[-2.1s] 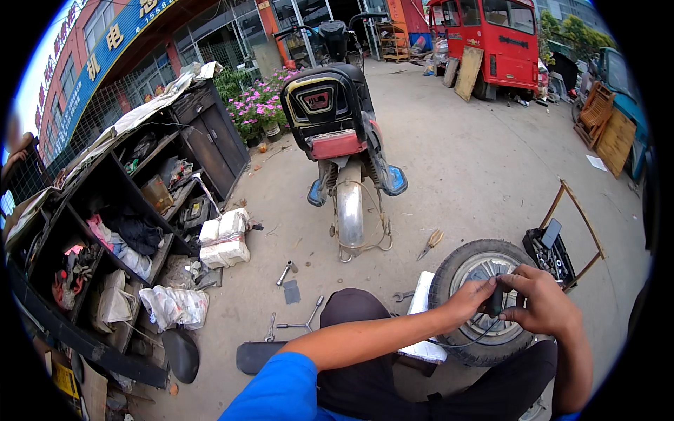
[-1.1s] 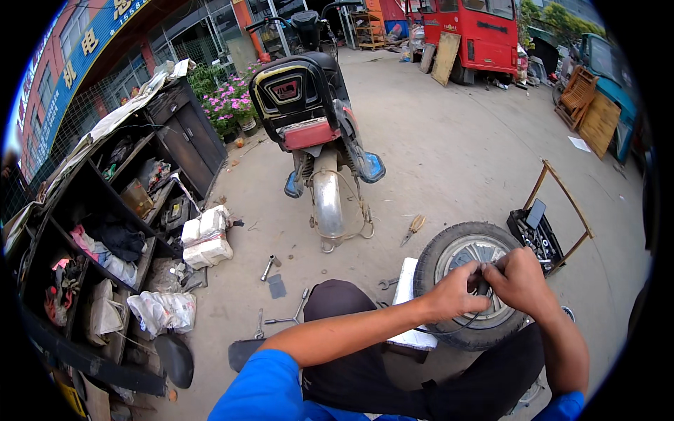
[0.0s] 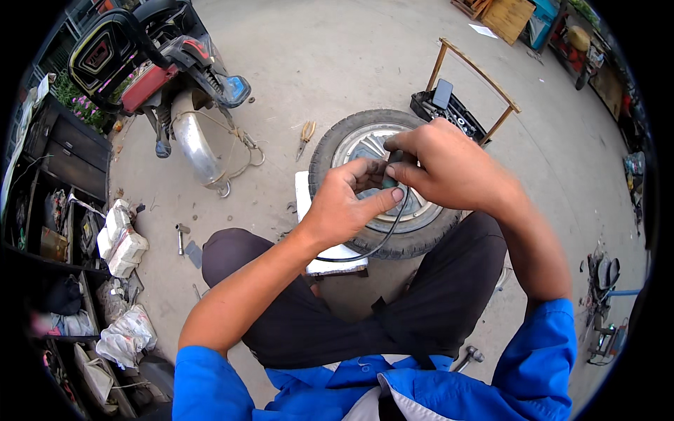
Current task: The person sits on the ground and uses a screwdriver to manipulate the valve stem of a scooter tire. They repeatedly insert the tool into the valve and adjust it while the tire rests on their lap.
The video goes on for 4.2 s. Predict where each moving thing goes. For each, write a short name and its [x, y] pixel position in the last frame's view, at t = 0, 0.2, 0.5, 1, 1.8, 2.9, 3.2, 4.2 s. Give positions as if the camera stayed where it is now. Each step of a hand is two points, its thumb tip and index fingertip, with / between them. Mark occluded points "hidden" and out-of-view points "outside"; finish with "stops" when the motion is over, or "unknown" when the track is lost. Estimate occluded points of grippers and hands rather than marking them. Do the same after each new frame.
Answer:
green and black screwdriver: [394, 171] [388, 171] [399, 188] [383, 179] [390, 172] [395, 188] [392, 191] [363, 154]
black motor cable: [363, 256] [364, 254] [362, 256] [361, 257] [359, 256] [357, 257] [355, 258] [350, 260]
left hand: [401, 193]/[394, 173] [391, 178]/[395, 176] [386, 166]/[389, 162] [390, 192]/[394, 174] [382, 189]/[382, 171] [406, 226]/[392, 176] [380, 218]/[384, 182] [350, 169]/[357, 158]
right hand: [400, 167]/[407, 160] [403, 168]/[419, 163] [399, 162]/[422, 167] [406, 156]/[424, 167] [403, 183]/[405, 157] [399, 185]/[385, 159] [403, 189]/[389, 172] [377, 150]/[362, 139]

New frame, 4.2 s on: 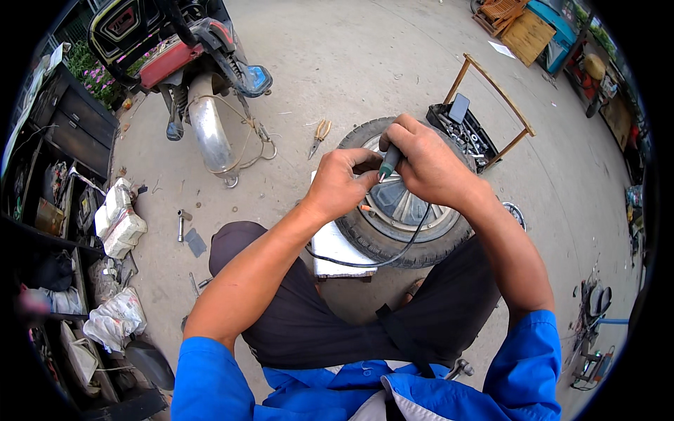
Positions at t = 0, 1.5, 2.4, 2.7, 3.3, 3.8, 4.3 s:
green and black screwdriver: [391, 161] [364, 136] [374, 120] [373, 93] [366, 102] [369, 106] [393, 100]
left hand: [373, 175]/[381, 164] [377, 167]/[374, 170] [372, 158]/[372, 157] [383, 127]/[380, 127] [378, 131]/[375, 130] [380, 133]/[377, 132] [396, 126]/[384, 101]
right hand: [405, 158]/[392, 146] [373, 148]/[379, 126] [378, 138]/[384, 116] [384, 108]/[393, 105] [379, 112]/[380, 106] [387, 114]/[383, 104] [388, 101]/[389, 100]

